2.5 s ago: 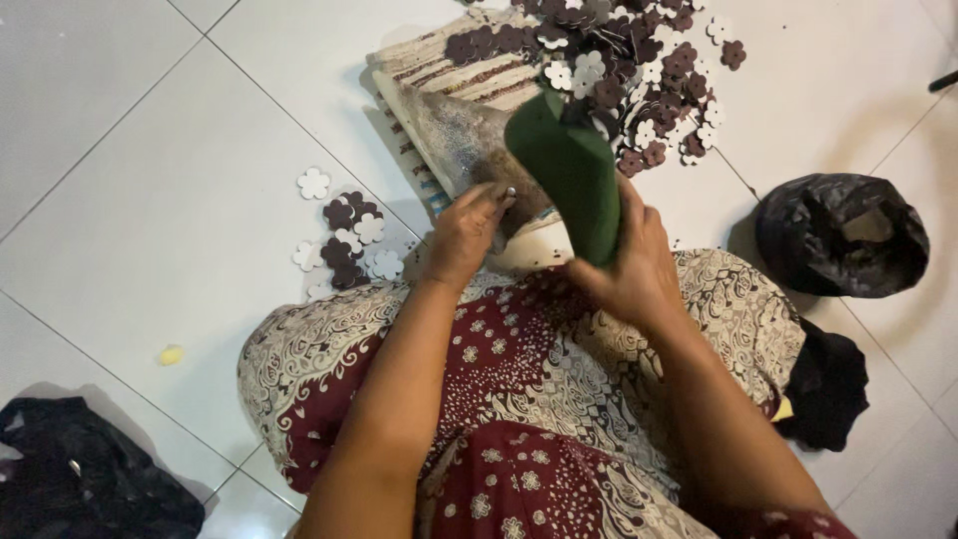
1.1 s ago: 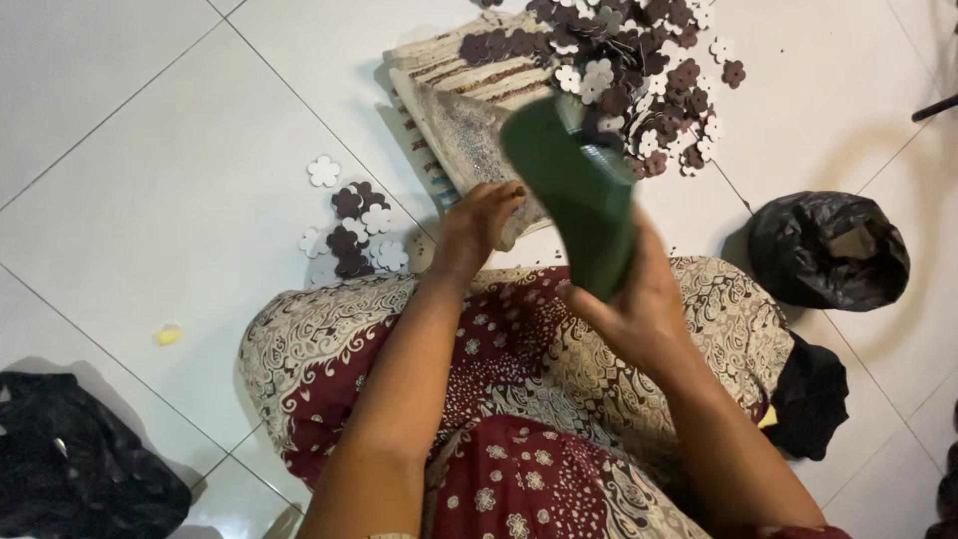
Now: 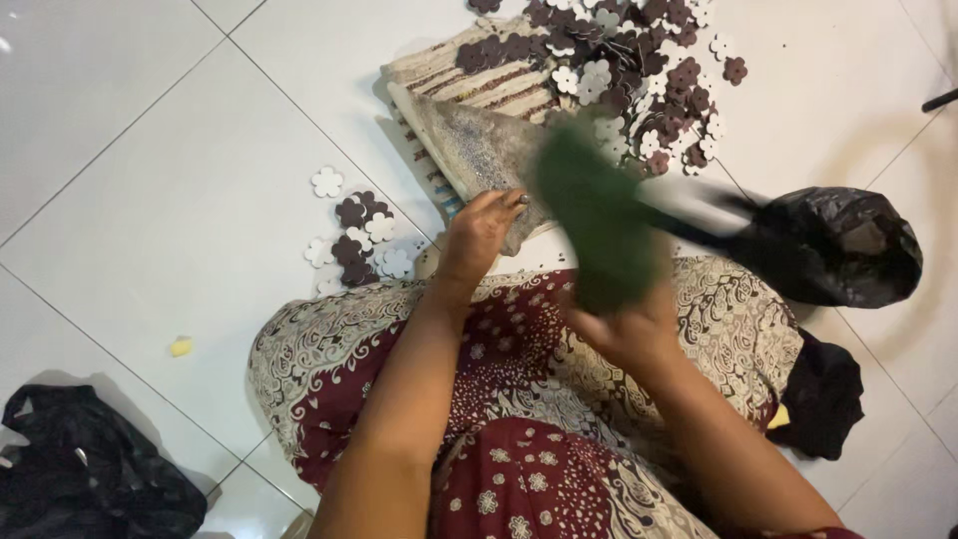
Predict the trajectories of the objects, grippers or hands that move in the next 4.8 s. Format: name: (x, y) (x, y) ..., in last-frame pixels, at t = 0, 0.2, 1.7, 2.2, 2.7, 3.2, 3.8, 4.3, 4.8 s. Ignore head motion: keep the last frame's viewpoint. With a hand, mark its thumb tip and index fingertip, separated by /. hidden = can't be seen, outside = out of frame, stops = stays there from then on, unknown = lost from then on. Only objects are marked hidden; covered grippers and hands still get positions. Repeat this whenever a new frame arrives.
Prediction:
green plastic shoe last: (599, 213) (561, 210) (580, 158) (580, 158) (580, 158) (571, 149) (567, 149) (571, 161) (641, 229)
nail-like metal hole punch: (521, 201) hidden (514, 185) (498, 174) (508, 175) (512, 186) (522, 194) (534, 205) (537, 203)
left hand: (518, 213)/(523, 201) (512, 213)/(521, 197) (526, 200)/(531, 185) (516, 184)/(517, 178) (521, 185)/(524, 173) (522, 195)/(525, 184) (528, 206)/(532, 198) (532, 213)/(537, 198) (532, 216)/(539, 201)
right hand: (582, 313)/(603, 257) (564, 305)/(609, 215) (536, 218)/(555, 204) (547, 216)/(560, 204) (538, 224)/(545, 203) (557, 227)/(611, 157) (556, 227)/(611, 158) (561, 244)/(614, 171) (587, 309)/(622, 248)

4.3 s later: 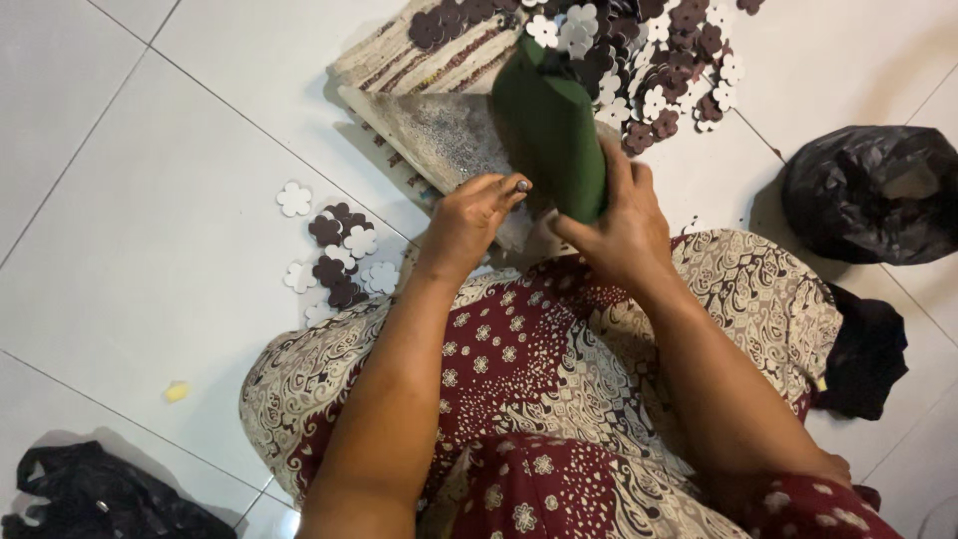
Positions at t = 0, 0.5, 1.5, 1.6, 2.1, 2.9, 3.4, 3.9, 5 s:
green plastic shoe last: (557, 132) (644, 207) (584, 180) (630, 159) (589, 147) (582, 126) stops
nail-like metal hole punch: (521, 187) (525, 182) (528, 180) (528, 180) (516, 172) (491, 156) (514, 176) (504, 137) (360, 102)
left hand: (519, 196)/(523, 178) (521, 197)/(526, 179) (518, 192)/(526, 175) (525, 193)/(530, 174) (510, 191)/(520, 178) (506, 163)/(506, 158) (520, 182)/(529, 173) (520, 162)/(520, 136) (390, 119)/(381, 94)
right hand: (556, 227)/(608, 135) (591, 298)/(623, 229) (594, 303)/(638, 198) (621, 317)/(670, 232) (582, 264)/(637, 163) (539, 196)/(547, 173) (543, 203)/(551, 172) (619, 124)/(647, 79) (449, 256)/(450, 223)

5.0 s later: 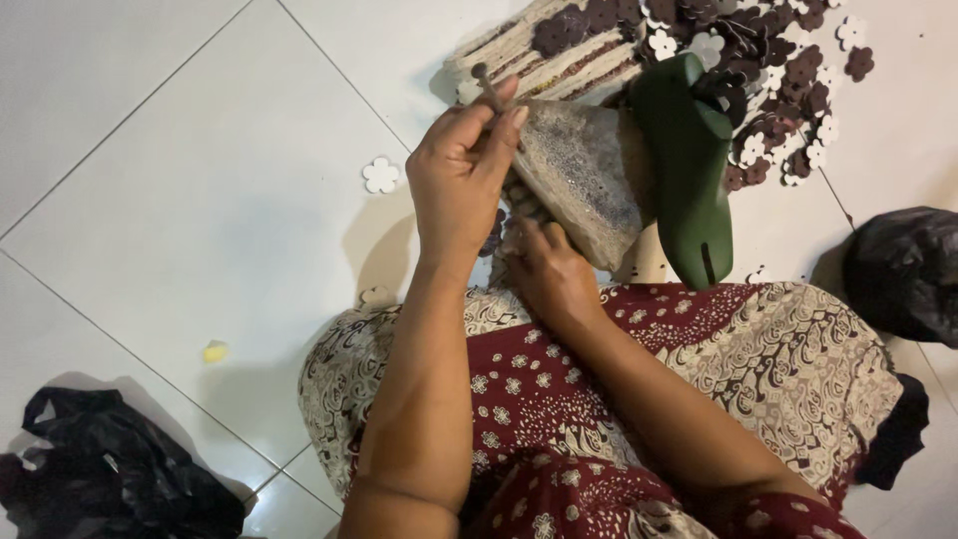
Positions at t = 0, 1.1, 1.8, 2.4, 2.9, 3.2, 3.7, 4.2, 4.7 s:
green plastic shoe last: (689, 165) (666, 150) (650, 178) (642, 132) (637, 126) (644, 119) (659, 151) stops
nail-like metal hole punch: (493, 96) (576, 148) (558, 155) (583, 168) (583, 164) (570, 142) (577, 172) (572, 181) (588, 191)
left hand: (519, 118)/(515, 92) (578, 169)/(590, 155) (565, 172)/(569, 147) (586, 196)/(579, 164) (582, 186)/(578, 153) (574, 161)/(573, 129) (589, 179)/(590, 169) (578, 184)/(581, 175) (594, 199)/(598, 191)
right hand: (513, 261)/(521, 229) (627, 249)/(713, 182) (696, 187)/(684, 184) (603, 202)/(693, 143) (603, 200)/(685, 133) (623, 202)/(695, 126) (637, 226)/(711, 158) stops

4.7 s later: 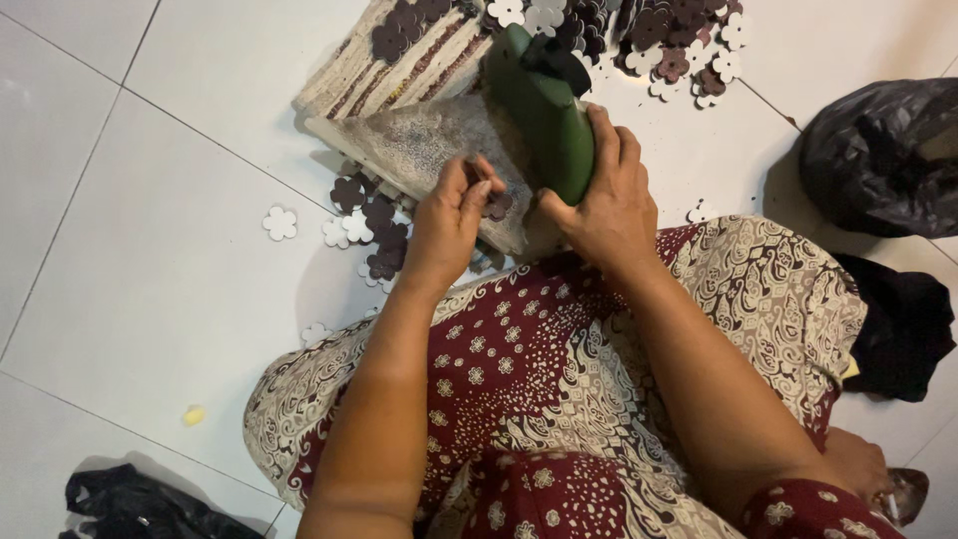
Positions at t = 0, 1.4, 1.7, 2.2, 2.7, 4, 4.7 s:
green plastic shoe last: (546, 114) (594, 188) (564, 184) (581, 168) (551, 177) (674, 115) outside
nail-like metal hole punch: (479, 175) (489, 167) (499, 166) (516, 166) hidden (518, 170) (521, 171)
left hand: (487, 181)/(490, 172) (489, 189)/(497, 175) (504, 192)/(508, 165) (502, 185)/(518, 164) (506, 195)/(514, 168) (512, 188)/(519, 169) (514, 187)/(518, 168)
right hand: (548, 200)/(596, 107) (597, 303)/(645, 180) (581, 294)/(628, 170) (597, 303)/(658, 176) (583, 292)/(615, 172) (637, 318)/(711, 214) (649, 332)/(687, 284)

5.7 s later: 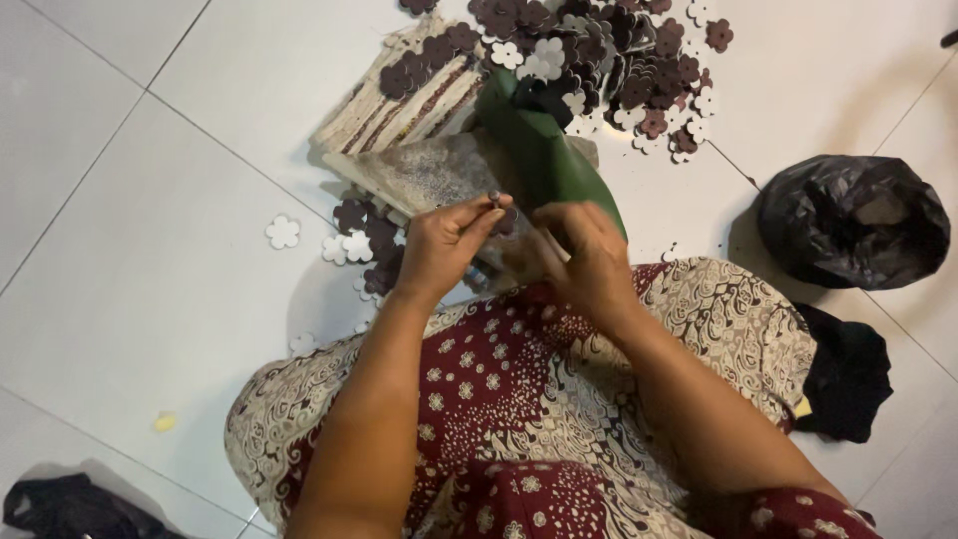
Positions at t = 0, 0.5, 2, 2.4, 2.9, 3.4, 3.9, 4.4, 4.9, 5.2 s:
nail-like metal hole punch: (497, 202) (494, 200) (370, 140) (365, 142) (395, 152) (473, 194) (485, 200) (486, 200) (493, 206) (507, 216)
brown flower cutout: hidden hidden hidden hidden (472, 265) (502, 235) stops
left hand: (498, 215)/(504, 197) (504, 212)/(504, 197) (386, 152)/(387, 127) (379, 150)/(380, 126) (396, 153)/(397, 126) (483, 202)/(487, 194) (492, 213)/(501, 207) (495, 214)/(504, 207) (498, 217)/(507, 209) (507, 232)/(516, 215)
right hand: (534, 239)/(549, 201) (521, 227)/(532, 200) (427, 295)/(423, 276) (395, 268)/(401, 251) (467, 268)/(466, 249) (528, 230)/(536, 202) (561, 211)/(602, 166) stops

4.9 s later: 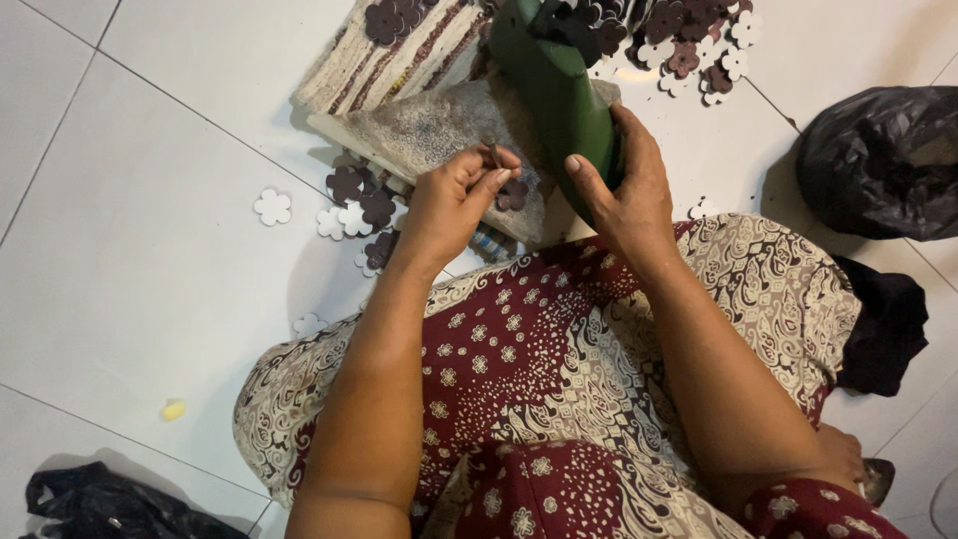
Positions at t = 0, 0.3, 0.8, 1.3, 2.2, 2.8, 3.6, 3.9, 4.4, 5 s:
green plastic shoe last: (557, 93) (555, 91) (558, 108) (590, 191) (561, 186) (567, 201) (574, 201) (713, 154) (596, 128) (587, 87)
nail-like metal hole punch: (498, 160) (515, 171) (522, 178) hidden hidden hidden hidden (528, 164) (528, 169) (527, 176)
brown flower cutout: (510, 195) (510, 195) (510, 195) (510, 195) (510, 195) (510, 195) (510, 195) (510, 195) (510, 195) (525, 180)
left hand: (505, 173)/(515, 163) (515, 189)/(525, 169) (510, 191)/(519, 167) (510, 184)/(516, 163) (515, 183)/(515, 163) (519, 175)/(523, 162) (525, 176)/(529, 159) (522, 179)/(525, 159) (509, 182)/(519, 160) (525, 187)/(532, 162)
right hand: (571, 161)/(620, 105) (569, 161)/(619, 105) (558, 215)/(616, 101) (603, 307)/(626, 225) (574, 295)/(624, 174) (593, 301)/(644, 191) (603, 304)/(648, 180) (644, 338)/(731, 196) (593, 262)/(655, 132) (552, 182)/(570, 148)

